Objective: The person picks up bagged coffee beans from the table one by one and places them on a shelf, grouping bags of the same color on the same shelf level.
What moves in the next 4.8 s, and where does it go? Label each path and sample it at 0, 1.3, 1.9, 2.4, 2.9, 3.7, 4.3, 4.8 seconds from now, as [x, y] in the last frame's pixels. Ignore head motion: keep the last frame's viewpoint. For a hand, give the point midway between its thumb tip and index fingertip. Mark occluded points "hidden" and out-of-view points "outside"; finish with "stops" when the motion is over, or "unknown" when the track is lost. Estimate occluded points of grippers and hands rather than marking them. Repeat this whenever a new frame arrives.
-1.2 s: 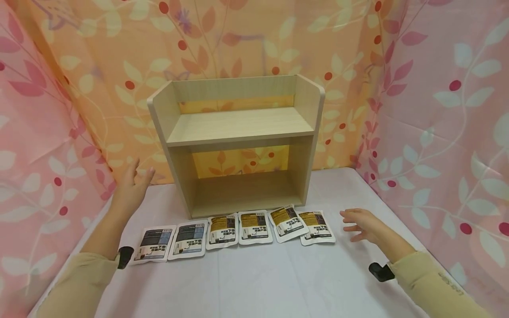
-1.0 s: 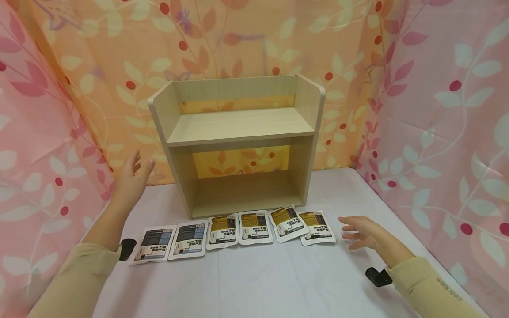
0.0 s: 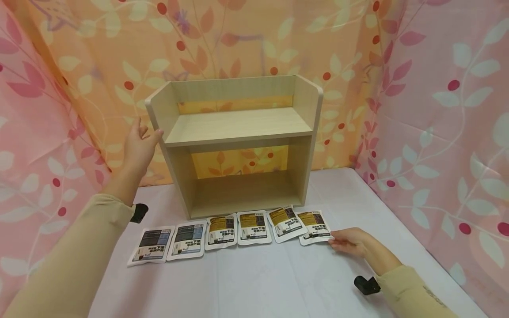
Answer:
white and gold coffee bag: [314, 227] [320, 224] [319, 217] [316, 211] [314, 206] [314, 199] [314, 194] [316, 190]
left hand: [146, 120] [153, 108] stops
right hand: [330, 237] [333, 229] [333, 221] [332, 215] [331, 211] [333, 204] [334, 200] [336, 195]

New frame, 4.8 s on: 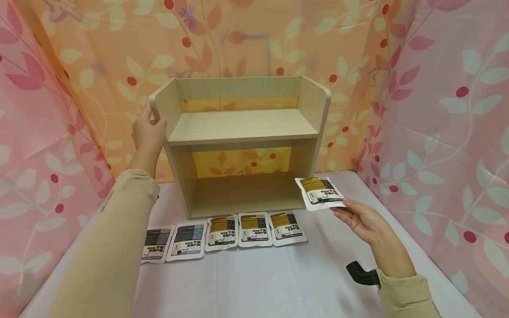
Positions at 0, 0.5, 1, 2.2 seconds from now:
white and gold coffee bag: [321, 193] [322, 188] [322, 181] [320, 171]
right hand: [341, 200] [344, 195] [345, 188] [343, 176]

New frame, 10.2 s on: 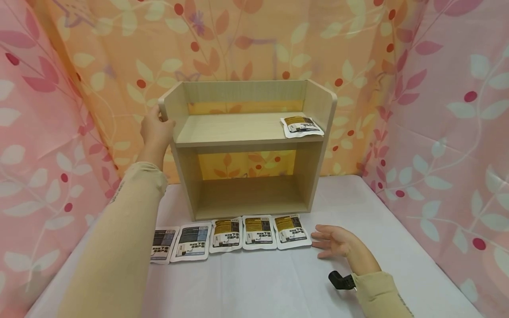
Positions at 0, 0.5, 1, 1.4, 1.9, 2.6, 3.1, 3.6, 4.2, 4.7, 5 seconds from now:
white and gold coffee bag: [291, 231] [291, 231] [290, 228] [289, 227] [290, 226] [289, 219] [288, 215] [287, 209] [288, 203] [287, 198] [287, 197]
right hand: [317, 229] [308, 238] [303, 237] [299, 234] [302, 231] [302, 223] [301, 219] [302, 212] [303, 207] [303, 202] [303, 201]

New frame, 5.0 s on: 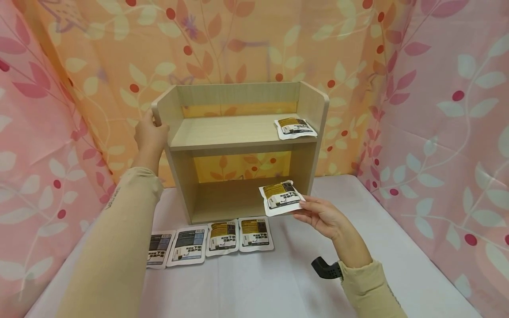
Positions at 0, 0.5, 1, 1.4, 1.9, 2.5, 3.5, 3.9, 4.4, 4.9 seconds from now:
white and gold coffee bag: [282, 198] [281, 195] [281, 191] [280, 189] [278, 185] [276, 180] [273, 167] [269, 161] [267, 152] [263, 144]
right hand: [298, 201] [297, 199] [299, 194] [297, 192] [297, 189] [296, 183] [291, 171] [289, 164] [285, 155] [280, 145]

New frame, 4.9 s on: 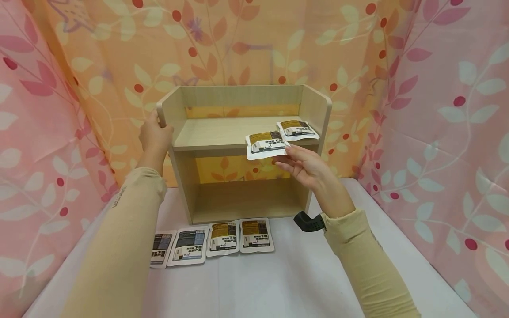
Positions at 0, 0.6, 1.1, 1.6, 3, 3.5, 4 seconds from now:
white and gold coffee bag: [266, 145] [265, 137] [262, 134] [260, 130] stops
right hand: [283, 146] [282, 138] [277, 134] [276, 131] [281, 131] stops

